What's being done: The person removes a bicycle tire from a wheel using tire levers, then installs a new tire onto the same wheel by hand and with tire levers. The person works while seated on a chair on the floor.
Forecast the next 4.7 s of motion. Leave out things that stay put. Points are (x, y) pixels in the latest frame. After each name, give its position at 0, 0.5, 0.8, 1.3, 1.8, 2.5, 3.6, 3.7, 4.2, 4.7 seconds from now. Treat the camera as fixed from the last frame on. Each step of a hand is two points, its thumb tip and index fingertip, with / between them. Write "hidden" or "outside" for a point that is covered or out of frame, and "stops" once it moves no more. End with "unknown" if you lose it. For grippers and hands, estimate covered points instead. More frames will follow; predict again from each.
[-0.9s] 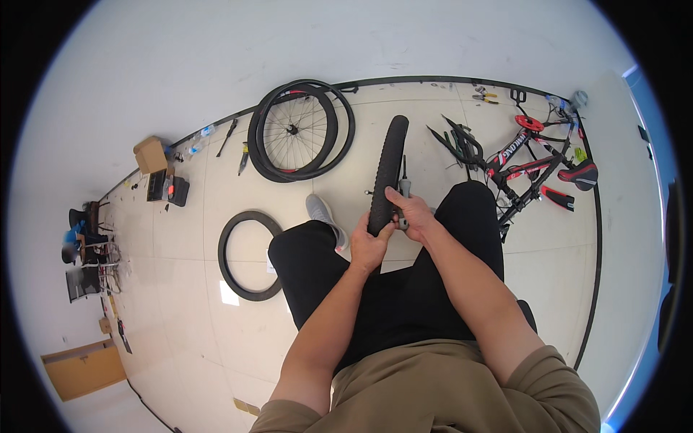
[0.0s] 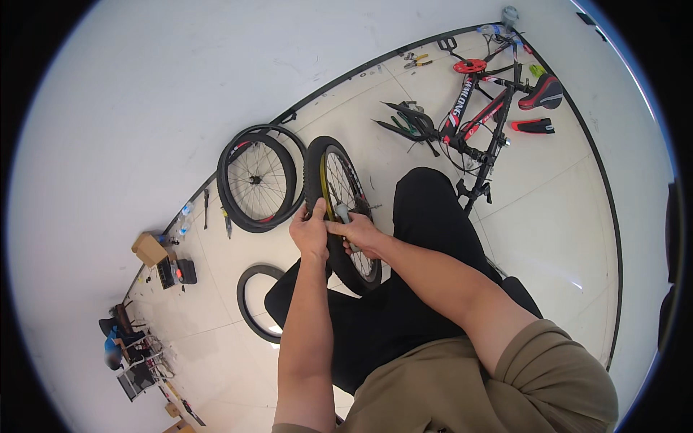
bicycle wheel with knobby tire and yellow rim strip: (342, 208) (338, 213) (340, 213) (341, 212) (337, 210) (338, 211) (335, 218) stops
gray tire lever tool: (344, 216) (343, 219) (343, 220) (346, 217) (346, 213) (343, 212) (367, 215) (365, 219) (354, 226) (350, 218)
left hand: (320, 200)/(314, 201) (312, 206)/(310, 208) (312, 211)/(312, 215) (316, 207)/(310, 212) (334, 239)/(333, 242) (328, 240)/(331, 243) (333, 226)/(339, 232) (328, 225)/(337, 230) stops
right hand: (325, 225)/(335, 228) (326, 230)/(333, 231) (326, 234)/(337, 235) (329, 230)/(338, 232) (329, 224)/(337, 228) (326, 226)/(336, 230) (364, 226)/(365, 227) (365, 230)/(365, 229) (354, 234)/(354, 218) (351, 232)/(350, 213)

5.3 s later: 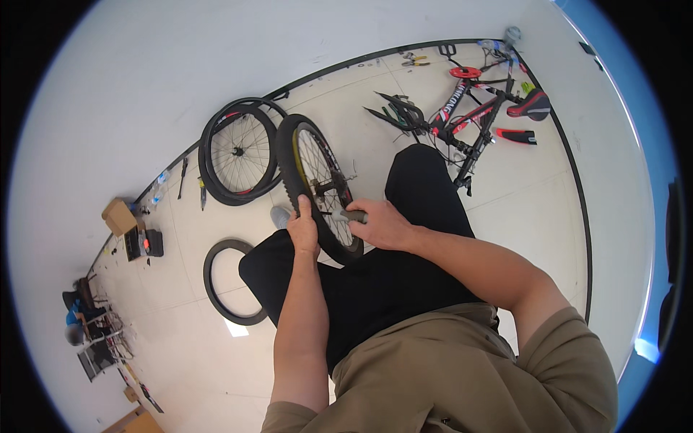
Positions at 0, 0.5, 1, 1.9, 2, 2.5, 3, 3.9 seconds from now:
left hand: (301, 197)/(309, 204) (327, 226)/(308, 212) (321, 219)/(310, 205) (325, 216)/(317, 207) (319, 210)/(314, 203) (317, 197)/(319, 190) (316, 198)/(314, 188) (311, 194)/(313, 191)

